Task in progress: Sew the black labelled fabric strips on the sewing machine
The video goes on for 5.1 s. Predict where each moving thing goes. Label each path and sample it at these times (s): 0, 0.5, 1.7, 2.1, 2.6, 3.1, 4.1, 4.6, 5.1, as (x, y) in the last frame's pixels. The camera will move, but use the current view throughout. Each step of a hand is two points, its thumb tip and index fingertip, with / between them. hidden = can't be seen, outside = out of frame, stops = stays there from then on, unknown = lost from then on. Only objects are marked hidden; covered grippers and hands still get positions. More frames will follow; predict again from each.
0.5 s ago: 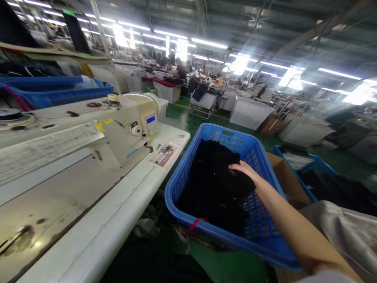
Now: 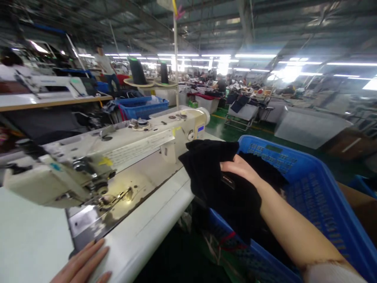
thread snips: hidden hidden hidden (142, 251) (145, 271) (158, 269) outside outside outside
stack of black labelled fabric pieces: (219, 182) (179, 178) (174, 176) (178, 186) stops
black labelled fabric piece: hidden (139, 199) (117, 243) (105, 271) outside outside (94, 281) (91, 276) (90, 275)
right hand: (214, 164)/(209, 158) (177, 165)/(180, 164) (160, 187)/(162, 189) (111, 278)/(130, 279) outside outside (136, 278)/(128, 282) (129, 274)/(119, 278) (129, 274)/(120, 280)

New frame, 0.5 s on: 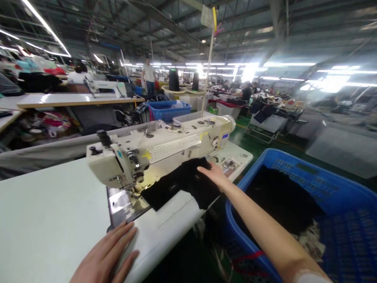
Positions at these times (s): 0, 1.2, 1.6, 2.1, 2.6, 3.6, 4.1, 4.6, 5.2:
thread snips: hidden hidden (167, 241) (166, 261) (177, 264) (167, 281) (160, 277) stops
black labelled fabric piece: (163, 193) (148, 227) (138, 249) (135, 268) (128, 265) (126, 255) (125, 249) stops
left hand: (130, 258)/(137, 230) (116, 270)/(132, 247) outside (141, 226)/(140, 223) (128, 216)/(128, 217) (127, 218)/(135, 209) (128, 212)/(136, 206) stops
right hand: (200, 168)/(202, 167) (184, 185)/(185, 188) (143, 256)/(155, 263) outside/(156, 278) (154, 280)/outside (159, 264)/(151, 267) (155, 258)/(146, 260) stops

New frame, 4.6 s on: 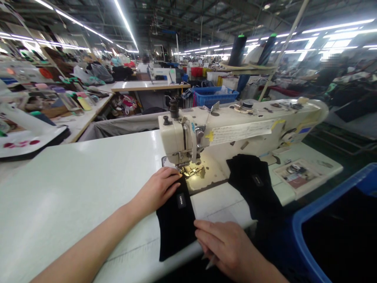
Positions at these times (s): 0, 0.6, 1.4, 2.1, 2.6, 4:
thread snips: (210, 260) (208, 260) (205, 258) (194, 215) (192, 202) (261, 188)
black labelled fabric piece: (176, 216) (175, 215) (173, 199) (171, 179) (169, 171) (159, 155)
left hand: (179, 182)/(184, 178) (178, 181)/(184, 177) (177, 251)/(196, 238) (180, 218)/(191, 207) (178, 201)/(188, 194) (174, 180)/(181, 176)
right hand: (205, 242)/(195, 239) (203, 239)/(194, 236) (201, 242)/(192, 230) (193, 209)/(187, 205) (193, 197)/(187, 193) (253, 181)/(253, 185)

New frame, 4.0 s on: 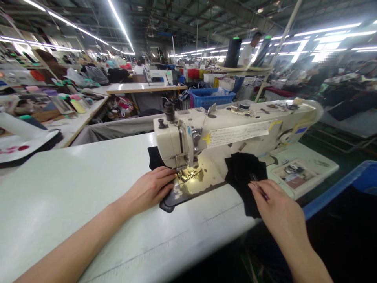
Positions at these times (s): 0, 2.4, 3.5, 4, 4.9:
thread snips: (261, 190) hidden (209, 269) (205, 268) (206, 271)
black labelled fabric piece: (156, 158) (114, 191) stops
black labelled fabric piece: hidden (174, 235) (174, 223) (173, 220) (171, 203)
left hand: (172, 184)/(180, 180) (179, 184)/(179, 186) (177, 184)/(181, 182) (176, 184)/(181, 181) (179, 258)/(193, 243)

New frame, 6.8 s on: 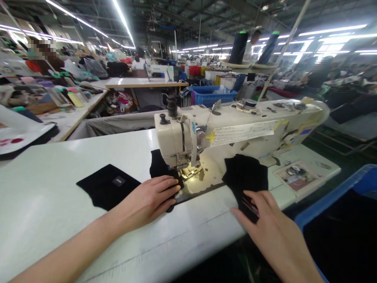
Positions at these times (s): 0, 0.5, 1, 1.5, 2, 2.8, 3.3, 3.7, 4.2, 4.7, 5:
thread snips: (250, 206) (253, 208) (242, 218) (227, 232) (255, 226) (218, 223) (206, 251) (205, 269) outside (212, 278) (206, 277)
black labelled fabric piece: (161, 167) (157, 158) (156, 156) (152, 156) (126, 175) stops
black labelled fabric piece: hidden hidden (257, 179) (242, 183) (211, 248) (187, 236) (168, 250) (170, 236) (173, 232) (172, 232) (172, 228)
left hand: (174, 199)/(182, 190) (172, 188)/(180, 181) (171, 185)/(180, 178) (164, 187)/(171, 176) (186, 248)/(193, 237) (173, 257)/(191, 233) (183, 196)/(178, 199) (180, 181)/(179, 185) (181, 180)/(177, 183) (178, 194)/(183, 186) (179, 191)/(184, 184)
right hand: (237, 205)/(245, 194) (246, 201)/(245, 200) (270, 191)/(268, 182) (230, 215)/(215, 205) (222, 223)/(220, 225) (193, 229)/(199, 238) (182, 265)/(193, 271) (185, 262)/outside (200, 274)/(190, 259) (204, 253)/(193, 243) (200, 254)/(189, 243)

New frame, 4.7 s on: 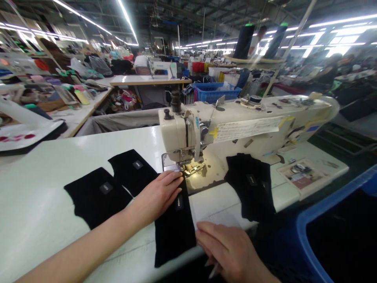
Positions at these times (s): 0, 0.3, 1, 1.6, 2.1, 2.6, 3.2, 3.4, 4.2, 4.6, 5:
thread snips: (213, 268) (208, 267) (206, 263) (205, 259) (205, 260) (200, 240) (194, 221) (193, 215) (247, 206) (248, 203) (251, 202)
black labelled fabric piece: (175, 224) (176, 221) (176, 219) (176, 211) (175, 186) (174, 188) (172, 176) (171, 173) (165, 160) (162, 153) (160, 150)
left hand: (181, 188)/(186, 181) (182, 186)/(187, 179) (181, 184)/(186, 178) (180, 181)/(185, 175) (181, 211)/(190, 204) (179, 237)/(195, 226) (181, 217)/(191, 208) (180, 210)/(188, 201) (175, 190)/(184, 184) (174, 181)/(183, 177) (175, 177)/(182, 173)
right hand: (207, 244)/(196, 235) (203, 245)/(192, 235) (202, 241)/(191, 234) (203, 240)/(192, 230) (203, 240)/(193, 232) (198, 232)/(193, 229) (195, 212)/(191, 210) (196, 208)/(191, 206) (243, 199)/(237, 196) (241, 197)/(244, 193) (243, 193)/(244, 196)

